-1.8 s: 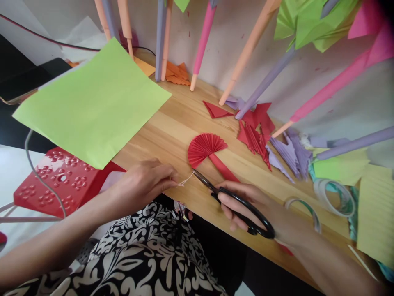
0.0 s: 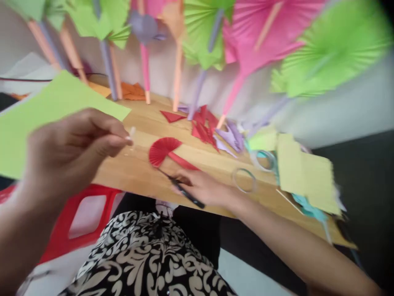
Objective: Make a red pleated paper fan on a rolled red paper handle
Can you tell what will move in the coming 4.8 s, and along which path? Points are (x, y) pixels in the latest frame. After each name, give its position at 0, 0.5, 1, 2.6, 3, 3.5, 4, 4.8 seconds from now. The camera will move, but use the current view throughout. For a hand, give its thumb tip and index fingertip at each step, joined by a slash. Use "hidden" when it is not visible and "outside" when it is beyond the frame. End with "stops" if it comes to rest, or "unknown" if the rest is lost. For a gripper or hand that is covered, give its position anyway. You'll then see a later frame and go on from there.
black-handled scissors: (182, 190) (272, 227) (347, 245) (281, 203) stops
piece of white string: hidden (327, 133) (278, 186) hidden hidden hidden hidden hidden
red pleated paper fan with rolled handle: (172, 156) (172, 156) (172, 156) (172, 156) (176, 155) (172, 157) (198, 164) (198, 164)
thin white tape roll: (244, 180) (244, 180) (244, 180) (244, 180) (244, 180) (244, 180) (243, 179) (227, 170)
right hand: (168, 188)/(167, 184) (277, 236)/(270, 209) (347, 249)/(349, 235) (316, 197)/(315, 180) (213, 184)/(211, 170) (197, 180)/(196, 168) (240, 187)/(240, 181) (224, 179)/(219, 174)

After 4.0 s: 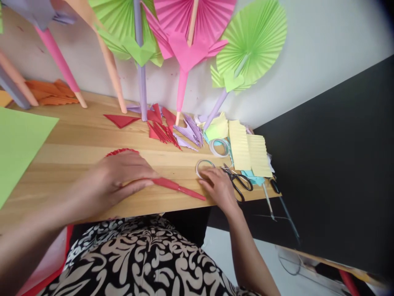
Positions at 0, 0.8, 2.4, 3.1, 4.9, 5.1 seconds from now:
red pleated paper fan with rolled handle: (148, 178) (148, 178) hidden (125, 178) (138, 183) (139, 183)
thin white tape roll: (206, 170) (187, 169) (174, 187) (163, 206) hidden (182, 166)
left hand: (152, 180)/(161, 180) (176, 176)/(174, 179) unknown
right hand: (203, 179)/(202, 173) (182, 180)/(178, 176) (167, 168)/(161, 172) (158, 185)/(151, 189) unknown

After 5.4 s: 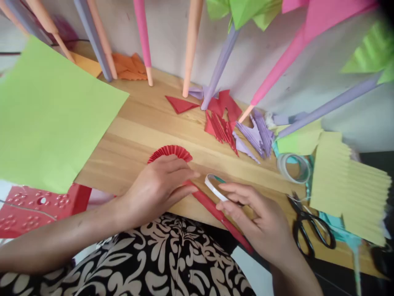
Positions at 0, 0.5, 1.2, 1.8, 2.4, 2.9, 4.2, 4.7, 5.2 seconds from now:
red pleated paper fan with rolled handle: (188, 183) (188, 184) (188, 184) (184, 175) stops
thin white tape roll: (218, 188) (228, 191) (219, 178) (214, 201) (204, 203) (204, 203) (213, 209) (218, 198) (217, 205)
left hand: (196, 188)/(199, 178) (212, 181)/(202, 185) (202, 164)/(195, 168) (173, 179)/(186, 174) (170, 179)/(185, 174) (183, 178)/(186, 178) (180, 181)/(181, 183) (180, 181)/(179, 183) (180, 179)/(187, 178)
right hand: (224, 201)/(216, 188) (241, 208)/(220, 194) (235, 184)/(225, 188) (202, 176)/(201, 182) (192, 176)/(191, 184) (192, 177)/(190, 182) (205, 184)/(192, 181) (207, 177)/(192, 177) (204, 184)/(192, 185)

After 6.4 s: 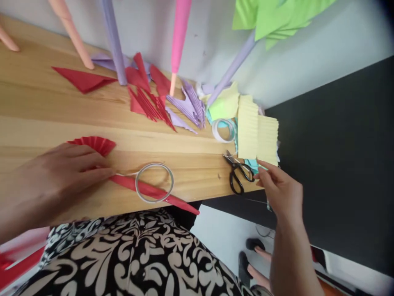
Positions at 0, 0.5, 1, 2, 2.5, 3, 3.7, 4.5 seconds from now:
black-handled scissors: (238, 171) (237, 171) (221, 180) (162, 211) (161, 208) (168, 190) (175, 169) (171, 182)
piece of white string: (233, 156) (233, 156) (213, 160) (147, 174) (145, 175) (199, 178) stops
red pleated paper fan with rolled handle: (117, 176) (118, 179) (105, 179) stops
thin white tape roll: (155, 183) (155, 183) (152, 167) (130, 147) (126, 148) (129, 148) (126, 148) (116, 157)
left hand: (97, 178)/(114, 177) (103, 187)/(115, 179) (146, 186)/(141, 188) (128, 155)/(123, 162) (123, 158)/(120, 165) (124, 158)/(122, 163) (117, 155)/(118, 163) (81, 179)/(95, 185)
right hand: (255, 170)/(252, 163) (241, 181)/(239, 167) unknown

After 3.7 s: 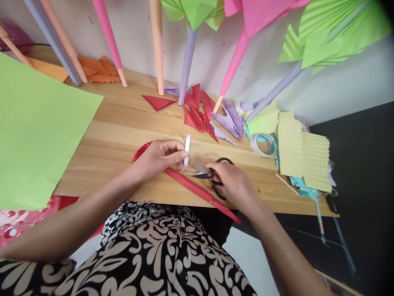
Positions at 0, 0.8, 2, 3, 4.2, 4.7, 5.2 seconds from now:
black-handled scissors: (215, 176) (216, 186) (199, 174) (192, 175) (221, 166) (225, 162) (225, 162)
thin white tape roll: (187, 151) (186, 157) (183, 154) (175, 153) (152, 133) (197, 186) (205, 199)
left hand: (192, 154)/(186, 161) (178, 166)/(180, 172) (164, 147)/(171, 156) (151, 145)/(160, 153) (121, 138)/(130, 146) (186, 220)/(184, 215) (152, 199)/(158, 199)
right hand: (219, 178)/(208, 167) (213, 191)/(207, 173) (201, 178)/(186, 173) (196, 177)/(179, 173) (217, 172)/(209, 159) (233, 175)/(211, 181) (203, 202)/(194, 189)

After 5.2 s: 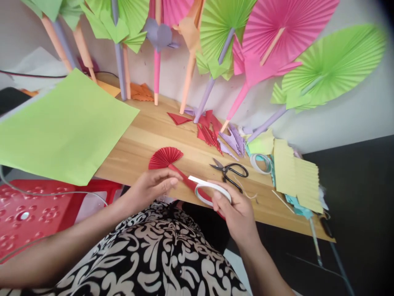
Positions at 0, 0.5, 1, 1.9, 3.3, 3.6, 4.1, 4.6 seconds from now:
thin white tape roll: (213, 195) (206, 194) (210, 193) (215, 188) (216, 185) (216, 185) (215, 186) (216, 188)
left hand: (179, 183)/(181, 185) (172, 171)/(168, 176) (169, 170)/(166, 174) (170, 176)/(171, 179) (174, 172)/(175, 174) (175, 171)/(175, 173) stops
right hand: (214, 191)/(206, 183) (199, 202)/(192, 188) (195, 190)/(198, 181) (200, 190)/(201, 177) (202, 187)/(201, 172) stops

